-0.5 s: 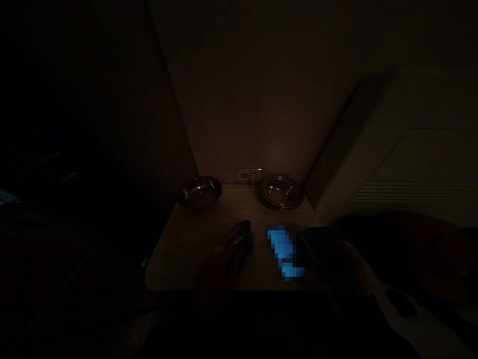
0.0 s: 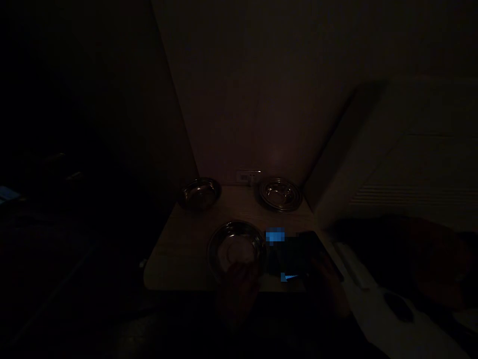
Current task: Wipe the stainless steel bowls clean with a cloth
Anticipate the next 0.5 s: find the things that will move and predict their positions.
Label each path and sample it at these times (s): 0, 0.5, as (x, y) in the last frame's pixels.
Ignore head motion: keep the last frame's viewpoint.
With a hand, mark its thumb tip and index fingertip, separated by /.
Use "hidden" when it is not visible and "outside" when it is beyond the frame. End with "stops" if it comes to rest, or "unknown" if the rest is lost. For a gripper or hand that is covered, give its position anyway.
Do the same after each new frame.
left hand: (256, 282)/(260, 265) (254, 283)/(246, 271)

